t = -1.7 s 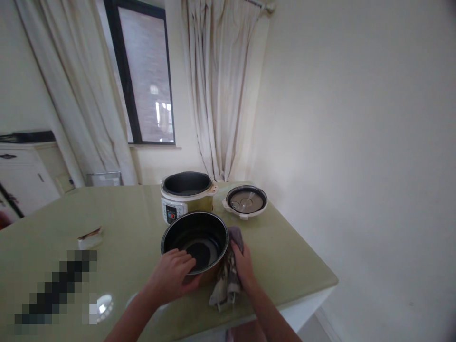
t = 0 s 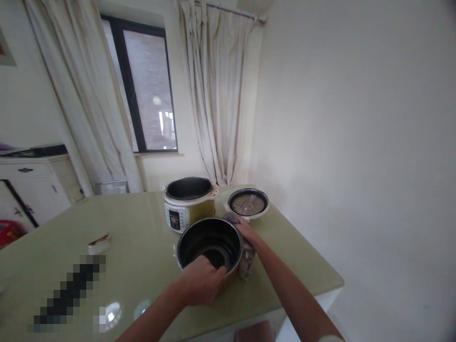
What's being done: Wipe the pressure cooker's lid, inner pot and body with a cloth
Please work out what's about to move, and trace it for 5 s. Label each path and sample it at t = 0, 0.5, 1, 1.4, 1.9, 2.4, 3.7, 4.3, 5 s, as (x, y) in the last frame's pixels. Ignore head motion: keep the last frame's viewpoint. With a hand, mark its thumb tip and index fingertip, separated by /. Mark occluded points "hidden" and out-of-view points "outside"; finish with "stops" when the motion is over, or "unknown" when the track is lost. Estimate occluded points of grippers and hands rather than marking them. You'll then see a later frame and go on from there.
black and copper inner pot: (209, 251) (221, 254) (218, 236) (211, 246) (221, 263) (273, 254) (274, 235) stops
gray patterned cloth: (246, 252) (257, 265) (246, 273) (250, 262) (241, 227) (314, 273) (305, 274) (302, 274) (316, 274)
green and white pressure cooker body: (190, 203) (190, 203) (190, 203) (190, 203) (190, 203) (190, 203) (190, 203) (190, 212) (214, 236)
left hand: (220, 279)/(218, 280) (214, 283)/(210, 278) (230, 262)/(235, 249) (219, 274)/(207, 273) (220, 302)/(204, 294) (274, 287)/(260, 277) (232, 208)/(229, 198) (199, 210)/(190, 209) (218, 253)/(208, 243)
right hand: (229, 224)/(227, 222) (242, 232)/(237, 230) (249, 248)/(249, 239) (243, 234)/(238, 227) (235, 231)/(232, 228) (319, 255)/(317, 258) (316, 257)/(314, 260) (315, 258)/(314, 259) (331, 258)/(333, 262)

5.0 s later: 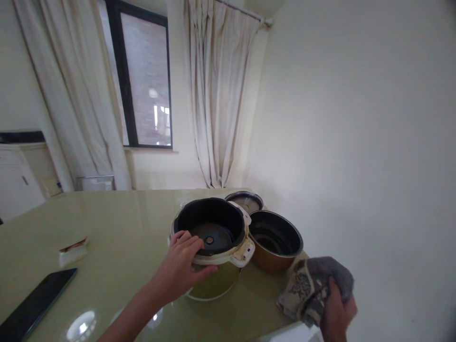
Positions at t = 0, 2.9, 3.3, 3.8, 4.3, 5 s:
gray patterned cloth: (313, 289) (198, 220) (211, 225) (208, 242) hidden hidden
green and white pressure cooker body: (211, 248) (202, 251) stops
left hand: (214, 267)/(203, 256) (192, 206)/(191, 206) (191, 212)/(191, 212) (190, 213)/(190, 212) (191, 213)/(191, 213) (189, 213)/(189, 216)
right hand: (331, 273)/(331, 276) (200, 223)/(196, 232) (220, 235)/(217, 230) (185, 244)/(185, 248) unknown

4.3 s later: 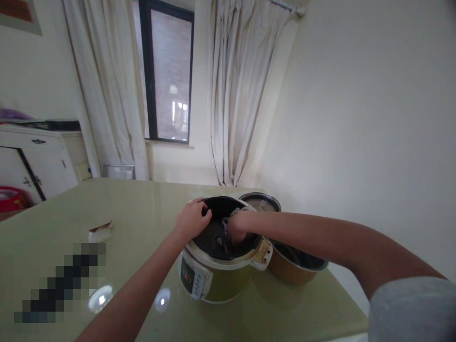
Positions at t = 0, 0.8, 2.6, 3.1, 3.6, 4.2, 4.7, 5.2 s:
gray patterned cloth: hidden hidden (230, 240) (228, 241) (246, 240) (223, 215) (224, 238) (232, 245)
left hand: (209, 210)/(208, 210) (208, 209)/(207, 213) (206, 209)/(206, 212) (206, 209)/(206, 212) (206, 209)/(207, 212) (207, 207)/(206, 214) (224, 221)/(224, 226) (234, 235)/(240, 240)

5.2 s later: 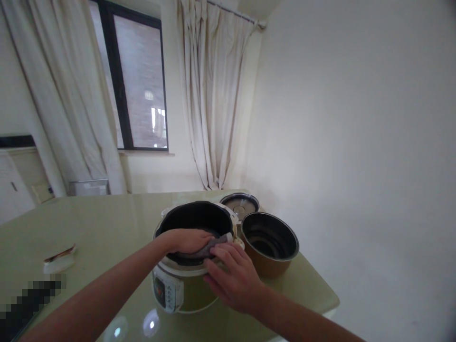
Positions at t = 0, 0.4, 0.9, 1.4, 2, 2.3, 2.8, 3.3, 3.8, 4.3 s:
gray patterned cloth: (207, 250) (189, 235) (184, 249) (222, 238) (197, 231) (187, 239) (214, 232) (178, 244) (215, 229) (188, 237)
left hand: (209, 239)/(216, 244) (194, 249)/(183, 249) (169, 248)/(184, 242) (219, 241)/(223, 239) (195, 228)/(199, 233) (173, 246)/(189, 229) (219, 232)/(215, 228) (179, 241)/(183, 235) (217, 221)/(215, 219) (182, 243)/(188, 235)
right hand: (208, 276)/(206, 260) (210, 272)/(215, 249) (207, 269)/(215, 251) (207, 267)/(216, 252) (207, 266)/(217, 252) (207, 265)/(215, 250) (215, 248)/(216, 251) (219, 245)/(216, 250) stops

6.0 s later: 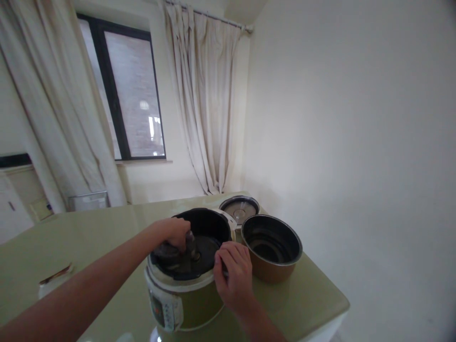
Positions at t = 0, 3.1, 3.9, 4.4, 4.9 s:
gray patterned cloth: hidden (208, 258) (203, 254) (191, 257) (191, 258)
right hand: (220, 257)/(215, 260) (183, 267)/(179, 257) (207, 263)/(203, 251) (178, 253)/(176, 257) unknown

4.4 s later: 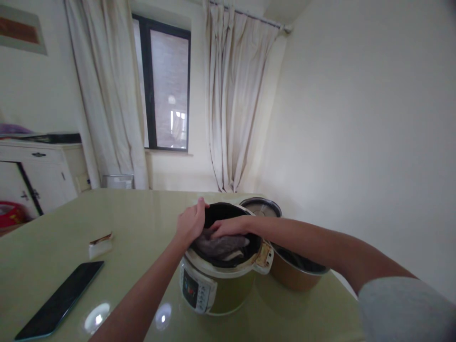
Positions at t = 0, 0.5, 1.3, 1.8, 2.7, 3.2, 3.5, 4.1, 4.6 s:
gray patterned cloth: (221, 246) (223, 247) (226, 249) (225, 249) (231, 243) (208, 240) (229, 247) (220, 230) (219, 250)

